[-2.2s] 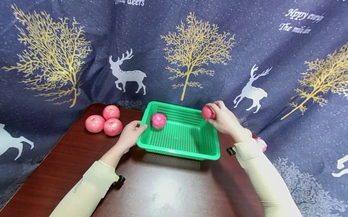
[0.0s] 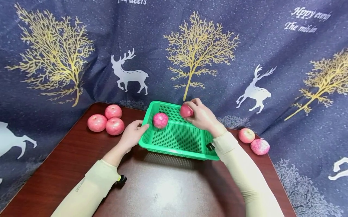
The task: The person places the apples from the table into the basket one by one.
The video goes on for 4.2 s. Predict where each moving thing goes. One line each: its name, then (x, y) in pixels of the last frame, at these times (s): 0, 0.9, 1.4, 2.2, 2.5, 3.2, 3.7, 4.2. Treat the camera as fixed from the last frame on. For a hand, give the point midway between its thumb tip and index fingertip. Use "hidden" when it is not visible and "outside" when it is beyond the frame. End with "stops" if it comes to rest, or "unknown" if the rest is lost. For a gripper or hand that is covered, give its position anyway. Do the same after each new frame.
small red apple: (186, 112) (182, 117) (180, 120) (178, 121) (176, 122) (175, 123) stops
right hand: (183, 112) (178, 118) (177, 121) (175, 123) (173, 123) (172, 124) stops

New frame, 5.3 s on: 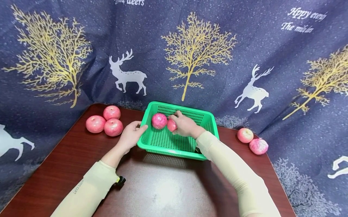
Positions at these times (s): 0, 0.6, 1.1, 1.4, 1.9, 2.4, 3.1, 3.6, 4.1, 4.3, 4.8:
right hand: (169, 126) (169, 124) (179, 119) (188, 113) (205, 112) (217, 116) (232, 125) (242, 131) (250, 136) (252, 137) (255, 138)

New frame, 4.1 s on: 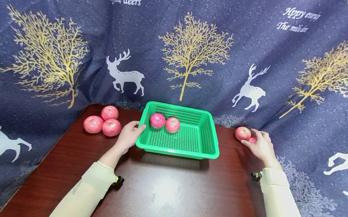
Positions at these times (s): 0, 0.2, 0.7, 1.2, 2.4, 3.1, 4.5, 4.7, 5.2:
right hand: (247, 135) (250, 136) (253, 137) (257, 138) (256, 140) (254, 142) (257, 140) (258, 139) (257, 135)

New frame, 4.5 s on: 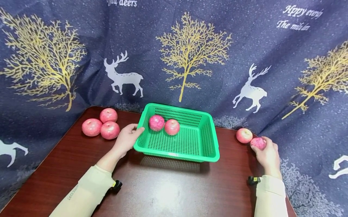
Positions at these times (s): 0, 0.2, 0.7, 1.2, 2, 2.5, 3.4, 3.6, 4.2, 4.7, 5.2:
mottled pink apple: (258, 144) (259, 142) (258, 140) (252, 135) (237, 128) (228, 124) (213, 123) (209, 123) (203, 123) stops
right hand: (258, 142) (260, 140) (258, 137) (252, 131) (236, 125) (226, 122) (211, 121) (208, 121) (201, 122) stops

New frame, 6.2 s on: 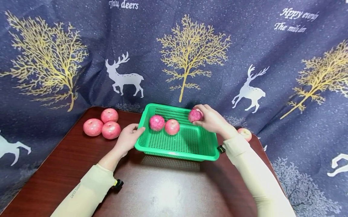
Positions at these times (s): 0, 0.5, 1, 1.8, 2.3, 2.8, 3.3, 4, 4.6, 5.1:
mottled pink apple: (196, 116) (192, 116) (187, 118) (185, 123) (185, 126) (185, 127) stops
right hand: (193, 116) (189, 116) (184, 119) (182, 123) (182, 127) (182, 128) (183, 128) (184, 128) (184, 122) (193, 117)

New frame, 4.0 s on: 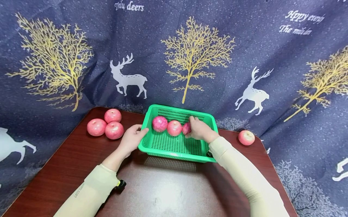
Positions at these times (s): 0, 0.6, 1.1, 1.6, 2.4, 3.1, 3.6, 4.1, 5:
right hand: (186, 129) (187, 124) (196, 118) (209, 115) (224, 118) (235, 125) (239, 128) (243, 132) (243, 137)

